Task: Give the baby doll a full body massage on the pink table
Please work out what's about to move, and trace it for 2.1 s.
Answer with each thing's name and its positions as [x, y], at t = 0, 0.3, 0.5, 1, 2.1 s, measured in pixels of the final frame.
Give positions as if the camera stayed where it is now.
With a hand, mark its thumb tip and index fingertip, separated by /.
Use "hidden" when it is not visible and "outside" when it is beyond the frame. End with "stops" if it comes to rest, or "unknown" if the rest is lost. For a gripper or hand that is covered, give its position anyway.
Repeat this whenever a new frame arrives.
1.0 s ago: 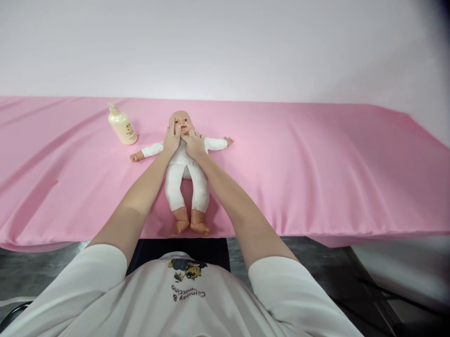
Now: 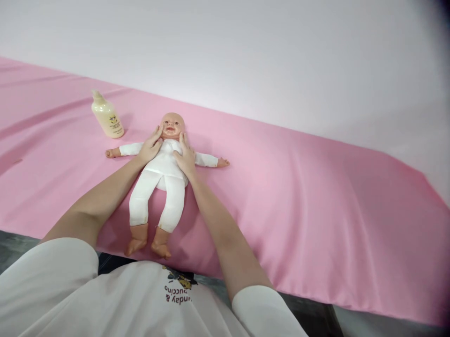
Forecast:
left hand: [165, 139]/[163, 127] [163, 136]/[159, 128] [163, 135]/[162, 131] [140, 114]/[149, 112] [182, 124]/[186, 117]
right hand: [176, 152]/[180, 133] [175, 152]/[178, 135] [175, 151]/[180, 135] [177, 149]/[186, 140] [174, 119]/[176, 112]

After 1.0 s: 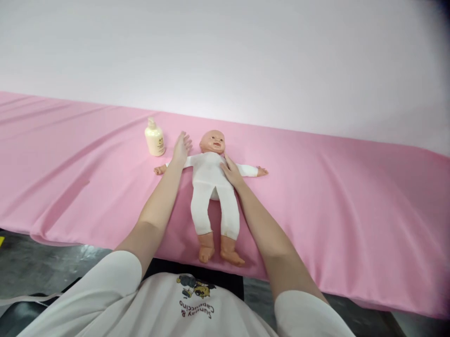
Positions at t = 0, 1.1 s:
left hand: [182, 133]/[186, 130] [223, 138]/[223, 131]
right hand: [219, 161]/[221, 152] [215, 134]/[213, 127]

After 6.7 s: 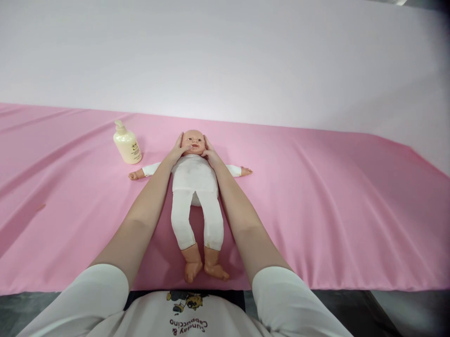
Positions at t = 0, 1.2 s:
right hand: [202, 157]/[203, 136] [201, 143]/[203, 135]

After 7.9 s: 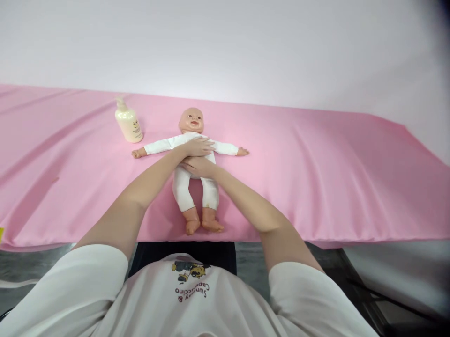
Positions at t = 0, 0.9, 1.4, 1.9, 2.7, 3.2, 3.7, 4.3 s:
left hand: [209, 154]/[215, 151] [202, 160]/[206, 147] [197, 150]/[201, 141] [192, 142]/[190, 137] [191, 148]/[190, 138] [189, 144]/[185, 135] [190, 146]/[189, 136] [186, 143]/[189, 135]
right hand: [184, 165]/[175, 166] [192, 160]/[185, 152] [191, 151]/[185, 145] [197, 149]/[197, 139] [181, 153]/[178, 141] [199, 147]/[208, 138] [190, 150]/[188, 138] [172, 172]/[177, 155]

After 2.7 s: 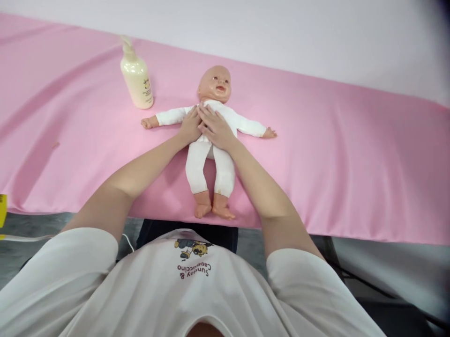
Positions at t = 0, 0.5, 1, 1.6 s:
right hand: [197, 127]/[194, 110] [219, 120]/[229, 110] [208, 123]/[207, 108] [186, 148]/[192, 128]

